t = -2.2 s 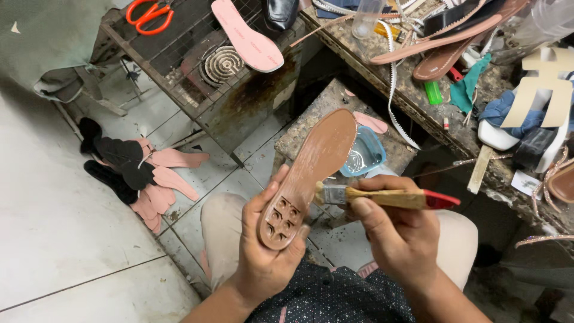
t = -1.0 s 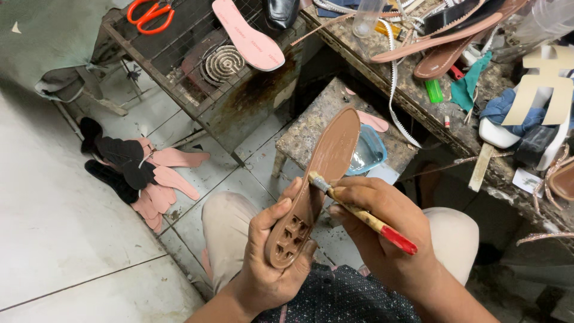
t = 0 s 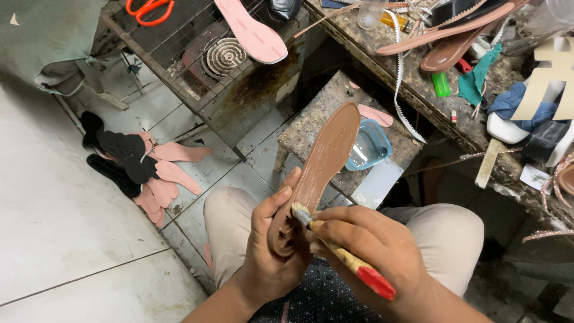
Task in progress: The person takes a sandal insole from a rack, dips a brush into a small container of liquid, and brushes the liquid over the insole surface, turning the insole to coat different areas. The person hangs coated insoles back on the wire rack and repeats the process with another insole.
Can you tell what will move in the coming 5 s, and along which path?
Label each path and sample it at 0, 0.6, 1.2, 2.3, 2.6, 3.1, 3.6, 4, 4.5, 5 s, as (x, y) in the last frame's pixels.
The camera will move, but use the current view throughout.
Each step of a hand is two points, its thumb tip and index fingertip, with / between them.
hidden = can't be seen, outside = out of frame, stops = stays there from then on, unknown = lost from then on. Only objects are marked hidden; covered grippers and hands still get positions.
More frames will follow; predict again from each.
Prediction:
brown sandal sole: (314, 178) (320, 178) (316, 175) (303, 205) (300, 214) (305, 207) (309, 206) (308, 204) (309, 207) (304, 213)
wooden brush with red tip: (341, 251) (354, 233) (340, 250) (402, 142) (377, 137) (405, 152) (356, 235) (349, 243) (353, 245) (354, 223)
left hand: (317, 241)/(286, 195) (317, 238)/(290, 192) (317, 237)/(291, 188) (303, 245)/(284, 185) (287, 244)/(269, 183) (278, 229)/(270, 176) (301, 242)/(294, 183) (303, 245)/(299, 186) (300, 240)/(294, 183) (304, 242)/(300, 185)
right hand: (313, 250)/(320, 228) (330, 235)/(333, 211) (316, 249)/(317, 225) (386, 149)/(389, 139) (364, 147)/(371, 139) (397, 150)/(390, 146) (328, 233)/(329, 214) (322, 244)/(326, 221) (327, 248)/(329, 229) (325, 228)/(330, 209)

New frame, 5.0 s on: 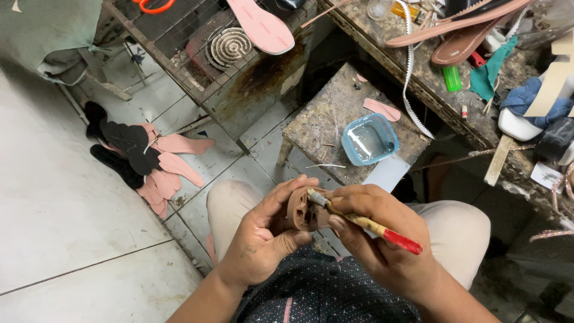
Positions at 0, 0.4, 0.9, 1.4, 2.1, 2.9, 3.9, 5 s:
brown sandal sole: (309, 208) (306, 205) (303, 201) (222, 242) (237, 244) (255, 255) (264, 253) (262, 254)
wooden brush with red tip: (361, 221) (349, 238) (347, 243) (384, 137) (398, 174) (363, 245) (361, 206) (345, 213)
left hand: (309, 238)/(306, 179) (311, 235)/(306, 178) (301, 231)/(303, 176) (221, 169)/(253, 173) (268, 170)/(298, 176) (283, 172)/(313, 172) (289, 176)/(315, 173) (289, 178)/(312, 177)
right hand: (332, 225)/(338, 206) (325, 239)/(325, 217) (332, 259)/(324, 233) (371, 143)/(377, 137) (375, 180)/(372, 167) (329, 239)/(337, 223) (333, 207)/(346, 190) (324, 212)/(330, 195)

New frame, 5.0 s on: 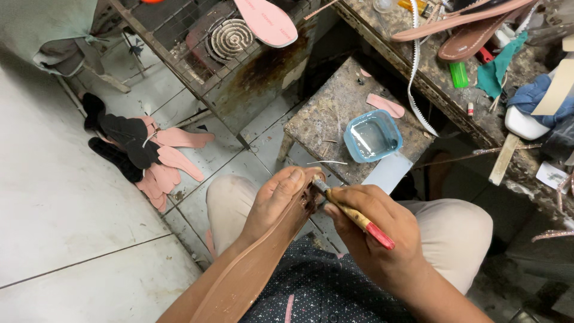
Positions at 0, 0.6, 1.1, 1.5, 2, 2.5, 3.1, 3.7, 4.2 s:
brown sandal sole: (265, 251) (267, 252) (260, 253) (262, 249) (257, 247) (268, 210) (285, 211) (290, 200) (288, 199)
wooden brush with red tip: (351, 212) (341, 225) (346, 225) (336, 239) (333, 256) (376, 176) (345, 220) (318, 260) (343, 196)
left hand: (293, 175)/(316, 174) (295, 175)/(314, 175) (292, 173)/(316, 177) (294, 169)/(313, 176) (284, 165)/(303, 176) (269, 175)/(297, 159) (283, 176)/(309, 148) (285, 178)/(307, 143) (281, 172)/(303, 128)
right hand: (330, 211)/(336, 193) (318, 227)/(324, 208) (331, 227)/(330, 203) (318, 240)/(318, 218) (317, 255)/(315, 239) (360, 186)/(361, 167) (329, 223)/(327, 206) (303, 258)/(301, 241) (326, 203)/(322, 192)

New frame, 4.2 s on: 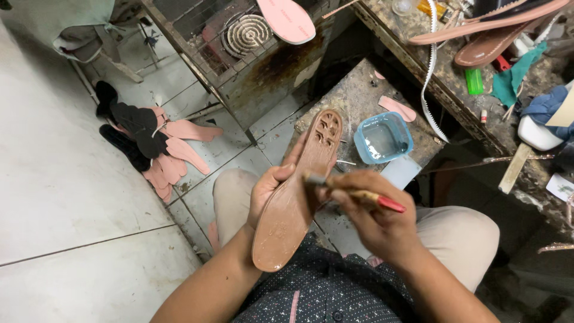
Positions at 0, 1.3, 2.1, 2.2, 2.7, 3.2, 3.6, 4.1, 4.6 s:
brown sandal sole: (296, 193) (286, 212) (305, 219) (300, 217) (276, 194) (264, 174) (302, 180) (347, 194) (345, 196)
wooden brush with red tip: (353, 192) (402, 177) (402, 176) (402, 176) (396, 178) (405, 176) (453, 174) (439, 250) (406, 247)
left hand: (291, 165)/(315, 124) (272, 188)/(306, 152) (304, 193)/(323, 156) (291, 192)/(321, 148) (244, 153)/(274, 124) (253, 168)/(231, 120) (254, 220)/(235, 161) (306, 252)/(283, 204) (309, 253)/(291, 208)
right hand: (334, 199)/(331, 187) (396, 172)/(402, 169) (373, 196)/(372, 193) (377, 188)/(378, 187) (399, 165)/(428, 159) (396, 173)/(422, 173) (444, 174)/(451, 169) (396, 233)/(416, 214) (369, 228)/(387, 212)

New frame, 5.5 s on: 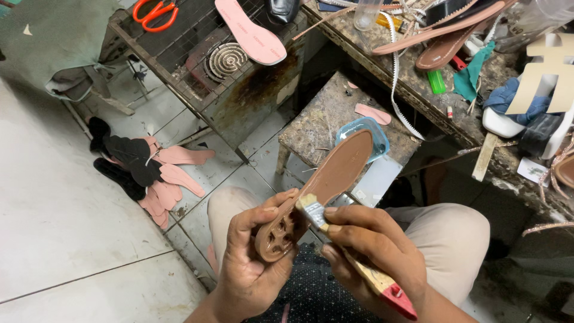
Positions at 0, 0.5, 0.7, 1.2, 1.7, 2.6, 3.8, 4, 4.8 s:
brown sandal sole: (315, 192) (316, 194) (319, 195) (316, 196) (319, 190) (312, 190) (288, 185) (289, 187) (212, 253)
wooden brush with red tip: (355, 257) (391, 217) (390, 218) (378, 230) (373, 242) (336, 268) (390, 180) (385, 177) (376, 174)
left hand: (295, 248)/(275, 211) (285, 250)/(265, 215) (288, 251)/(270, 222) (290, 252)/(275, 223) (294, 249)/(269, 213) (298, 252)/(279, 214) (268, 233)/(240, 186) (268, 233)/(244, 187) (219, 180)/(253, 167)
right hand: (326, 251)/(337, 231) (362, 206)/(374, 192) (359, 205)/(372, 191) (346, 219)/(358, 203) (339, 231)/(352, 215) (308, 258)/(321, 239) (384, 178)/(393, 170) (375, 178)/(385, 172) (367, 189)/(364, 186)

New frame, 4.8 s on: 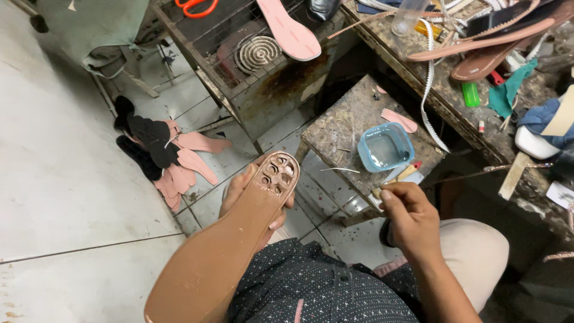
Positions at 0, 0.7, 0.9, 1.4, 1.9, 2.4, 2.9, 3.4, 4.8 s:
brown sandal sole: (231, 238) (268, 250) (275, 251) (256, 256) (264, 260) (301, 177) (276, 173) (287, 168) (387, 167)
left hand: (246, 168)/(279, 159) (279, 182)/(309, 175) (288, 184)/(311, 175) (295, 193)/(329, 201) (319, 207)/(344, 225) (328, 245)/(338, 205) (332, 248)/(339, 211) (327, 240)/(333, 204) (398, 241)/(408, 210)
right hand: (387, 195)/(384, 191) (335, 228)/(334, 185) (337, 234)/(331, 197) (347, 245)/(388, 173) (351, 261)/(381, 185) (354, 255)/(415, 196) (356, 267)/(400, 206) (428, 248)/(428, 226) (399, 291)/(457, 234)

